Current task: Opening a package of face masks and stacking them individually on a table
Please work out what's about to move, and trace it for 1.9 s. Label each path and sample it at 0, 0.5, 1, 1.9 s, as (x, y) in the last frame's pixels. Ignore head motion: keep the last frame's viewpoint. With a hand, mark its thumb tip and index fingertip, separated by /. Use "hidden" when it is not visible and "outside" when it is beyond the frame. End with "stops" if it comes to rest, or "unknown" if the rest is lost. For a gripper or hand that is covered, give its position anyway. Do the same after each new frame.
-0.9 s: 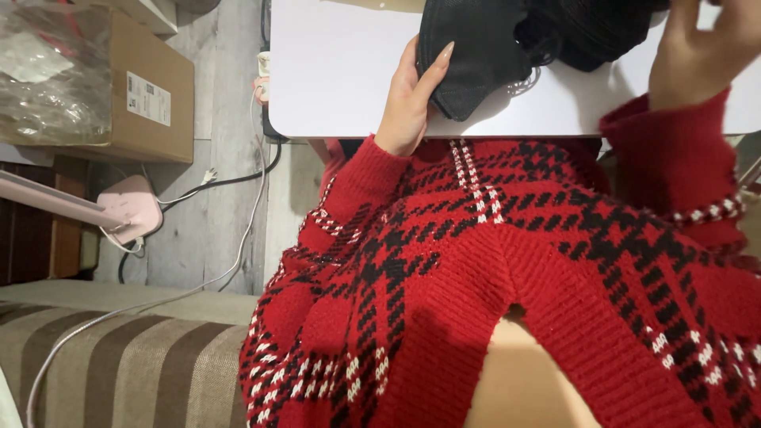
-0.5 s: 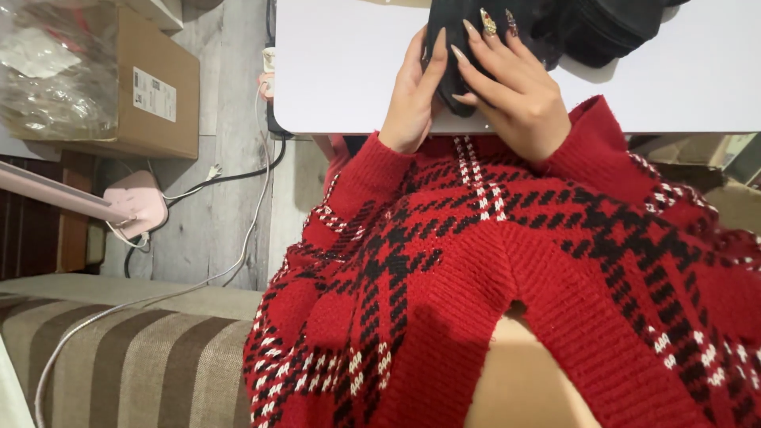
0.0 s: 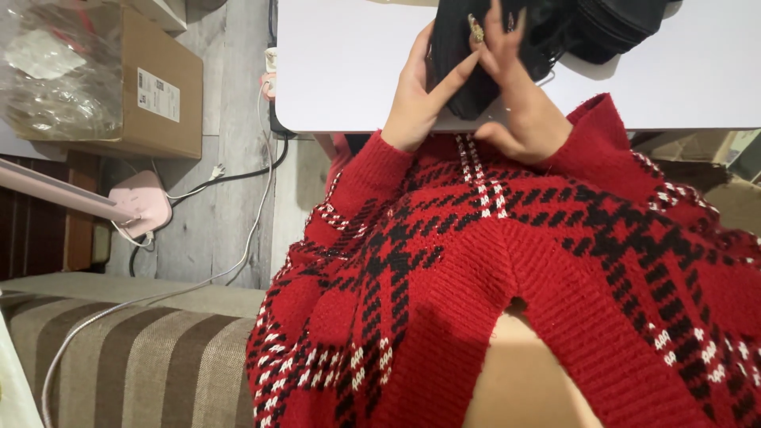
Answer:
stack of black face masks: (478, 52) (505, 50) (509, 52) (503, 52)
left hand: (467, 60)/(452, 14) (481, 80)/(473, 22) (490, 80)/(472, 33) (467, 71)/(468, 28)
right hand: (479, 129)/(510, 28) (513, 65)/outside (516, 73)/outside (509, 61)/(529, 20)

